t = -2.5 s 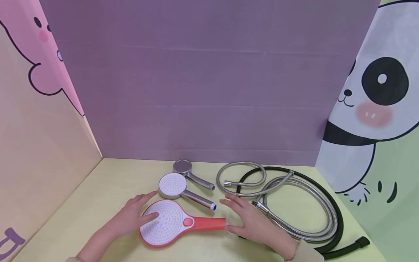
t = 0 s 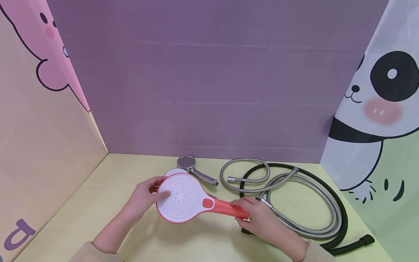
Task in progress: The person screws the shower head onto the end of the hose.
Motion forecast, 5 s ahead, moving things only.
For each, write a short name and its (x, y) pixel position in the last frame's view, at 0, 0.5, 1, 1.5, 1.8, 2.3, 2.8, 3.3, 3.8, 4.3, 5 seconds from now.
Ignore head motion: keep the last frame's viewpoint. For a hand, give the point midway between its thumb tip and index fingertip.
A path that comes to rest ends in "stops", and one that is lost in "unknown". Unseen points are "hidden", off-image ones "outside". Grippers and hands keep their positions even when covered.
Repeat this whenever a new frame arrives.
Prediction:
red and white shower head: (193, 200) (196, 200) (196, 204) (199, 197) (200, 195) (202, 195) (207, 196) (209, 194) (212, 195) (215, 200) (219, 193)
left hand: (165, 184) (167, 185) (167, 189) (169, 182) (171, 179) (175, 175) (184, 170) (189, 166) (194, 165) (198, 168) (195, 166)
right hand: (227, 209) (231, 210) (231, 216) (232, 209) (231, 211) (229, 202) (223, 193) (218, 198) (216, 195) (217, 192) (221, 188)

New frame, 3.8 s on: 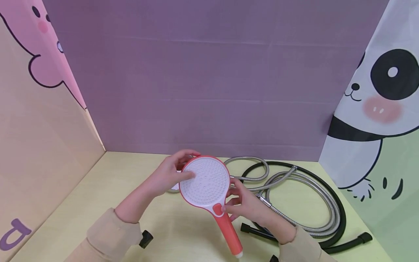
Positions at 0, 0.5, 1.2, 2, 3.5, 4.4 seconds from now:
red and white shower head: (211, 194) (214, 199) (218, 192) (227, 177) (225, 170) (212, 167)
left hand: (193, 164) (197, 167) (194, 165) (196, 180) (219, 196) (209, 193)
right hand: (215, 194) (216, 191) (220, 187) (229, 173) (227, 168) (228, 177)

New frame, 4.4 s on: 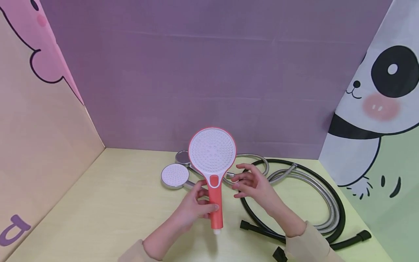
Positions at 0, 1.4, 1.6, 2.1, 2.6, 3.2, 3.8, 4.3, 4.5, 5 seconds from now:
red and white shower head: (213, 164) (172, 159) (170, 159) (167, 160) (165, 159) (170, 158) (182, 150) (193, 146) stops
left hand: (210, 191) (176, 183) (173, 183) (170, 184) (169, 184) (177, 181) (193, 172) (204, 166) (206, 165) (209, 162)
right hand: (229, 175) (243, 214) (244, 219) (244, 223) (245, 221) (244, 214) (244, 206) (245, 199) (244, 196) (242, 189)

